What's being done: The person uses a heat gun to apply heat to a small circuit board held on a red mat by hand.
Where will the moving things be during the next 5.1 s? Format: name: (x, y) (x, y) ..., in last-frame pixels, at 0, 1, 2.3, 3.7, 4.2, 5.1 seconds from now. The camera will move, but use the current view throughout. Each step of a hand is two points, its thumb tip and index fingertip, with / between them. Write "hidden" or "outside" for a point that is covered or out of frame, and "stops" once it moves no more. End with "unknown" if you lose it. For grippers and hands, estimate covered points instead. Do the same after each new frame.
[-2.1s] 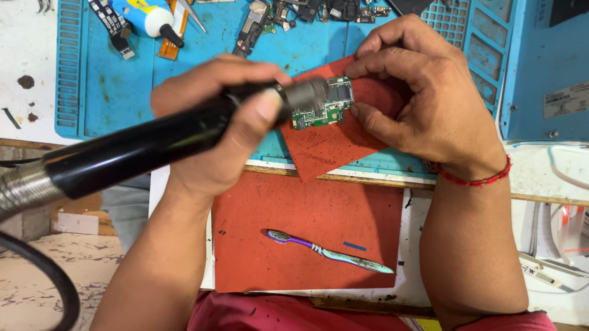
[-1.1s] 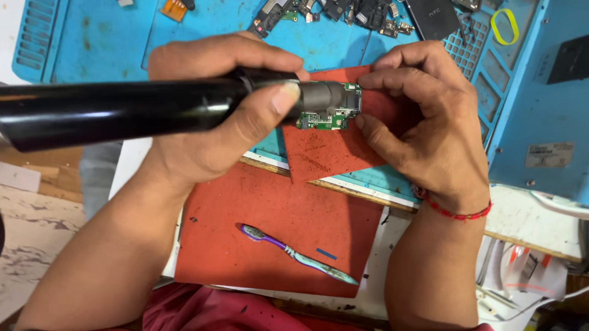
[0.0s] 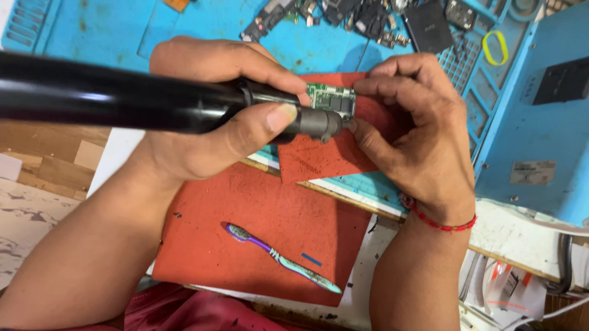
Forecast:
black hot air gun: (152, 103) (124, 103) (144, 109) (143, 113) (128, 104) (150, 120)
left hand: (283, 104)/(287, 80) (270, 96)/(277, 78) (274, 104)/(281, 85) (277, 106)/(282, 81) (270, 92)/(276, 72) (283, 114)/(283, 90)

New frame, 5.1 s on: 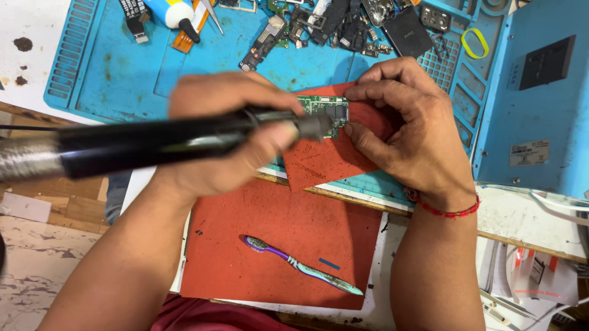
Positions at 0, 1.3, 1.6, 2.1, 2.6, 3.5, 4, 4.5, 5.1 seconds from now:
black hot air gun: (179, 142) (181, 130) (184, 132) (181, 129) (170, 139) (194, 128) (188, 132) (158, 127) (178, 122)
left hand: (287, 124)/(285, 105) (288, 116)/(290, 92) (291, 118)/(291, 100) (282, 104)/(283, 85) (277, 109)/(278, 88) (287, 109)/(288, 91) (288, 112)/(285, 97) (263, 102)/(270, 90) (284, 106)/(288, 90)

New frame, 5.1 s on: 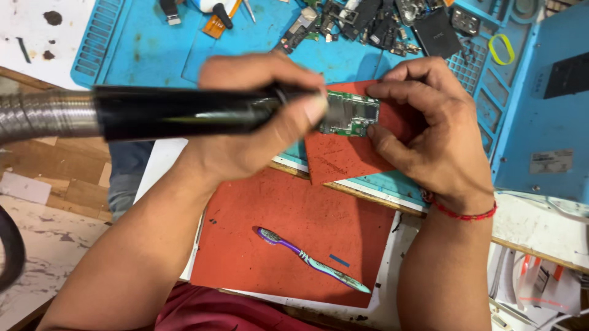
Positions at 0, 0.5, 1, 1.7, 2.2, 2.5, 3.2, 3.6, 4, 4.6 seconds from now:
black hot air gun: (208, 113) (209, 118) (207, 117) (201, 111) (204, 117) (202, 117) (190, 106) (207, 126) (188, 113) (216, 130)
small green circuit board: (348, 113) (345, 112) (345, 115) (343, 120) (341, 118) (341, 118) (338, 117) (340, 120) (337, 119) (344, 122)
left hand: (316, 104)/(318, 89) (312, 108)/(313, 88) (319, 104)/(314, 87) (305, 107)/(308, 91) (313, 108)/(313, 94) (310, 103)/(311, 90) (307, 96)/(312, 82) (317, 123)/(318, 107) (302, 100)/(302, 95) (307, 128)/(310, 113)

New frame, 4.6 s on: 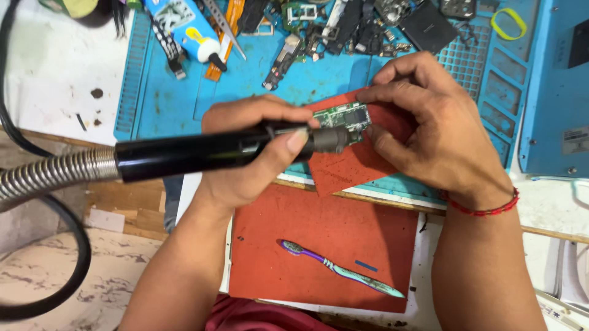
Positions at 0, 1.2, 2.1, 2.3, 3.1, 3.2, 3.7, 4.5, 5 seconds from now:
black hot air gun: (219, 152) (200, 133) (213, 145) (215, 145) (205, 136) (213, 140) (210, 137) (209, 139) (204, 134)
left hand: (298, 138)/(304, 122) (279, 101)/(285, 87) (300, 122)/(303, 106) (302, 120)/(303, 102) (292, 110)/(295, 91) (298, 118)/(303, 103) (300, 118)/(304, 101) (300, 116)/(306, 102) (290, 101)/(294, 81)

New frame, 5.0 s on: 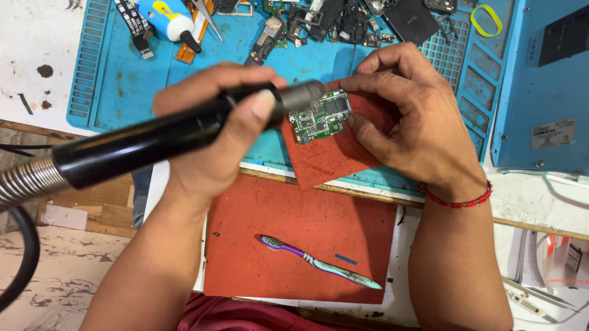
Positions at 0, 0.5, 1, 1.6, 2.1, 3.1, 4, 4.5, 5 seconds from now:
black hot air gun: (173, 134) (165, 130) (165, 142) (163, 134) (175, 142) (183, 140) (173, 139) (176, 148) (169, 142)
left hand: (266, 98)/(270, 76) (255, 91)/(261, 76) (264, 114)/(270, 101) (261, 110)/(271, 93) (271, 118)/(278, 102) (282, 118)/(280, 97) (276, 112)/(280, 92) (277, 119)/(277, 96) (269, 110)/(273, 87)

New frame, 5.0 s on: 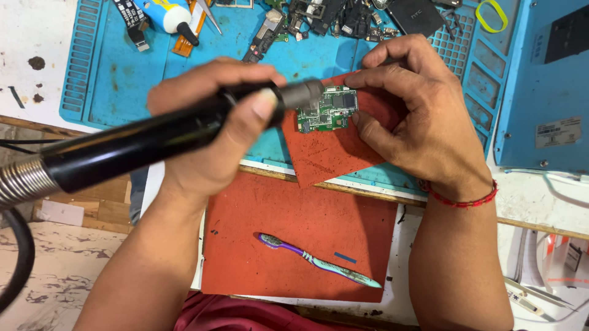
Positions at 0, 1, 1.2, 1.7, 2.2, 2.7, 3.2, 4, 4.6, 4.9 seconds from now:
black hot air gun: (169, 135) (181, 136) (184, 140) (180, 141) (167, 127) (159, 123) (171, 129) (172, 132) (179, 139) (168, 133)
left hand: (274, 104)/(277, 81) (282, 115)/(285, 91) (286, 113)/(285, 87) (280, 109)/(279, 85) (272, 97)/(273, 75) (265, 95)/(272, 84) (278, 99)/(279, 85) (267, 102)/(272, 83) (283, 113)/(281, 95) (276, 114)/(283, 97)

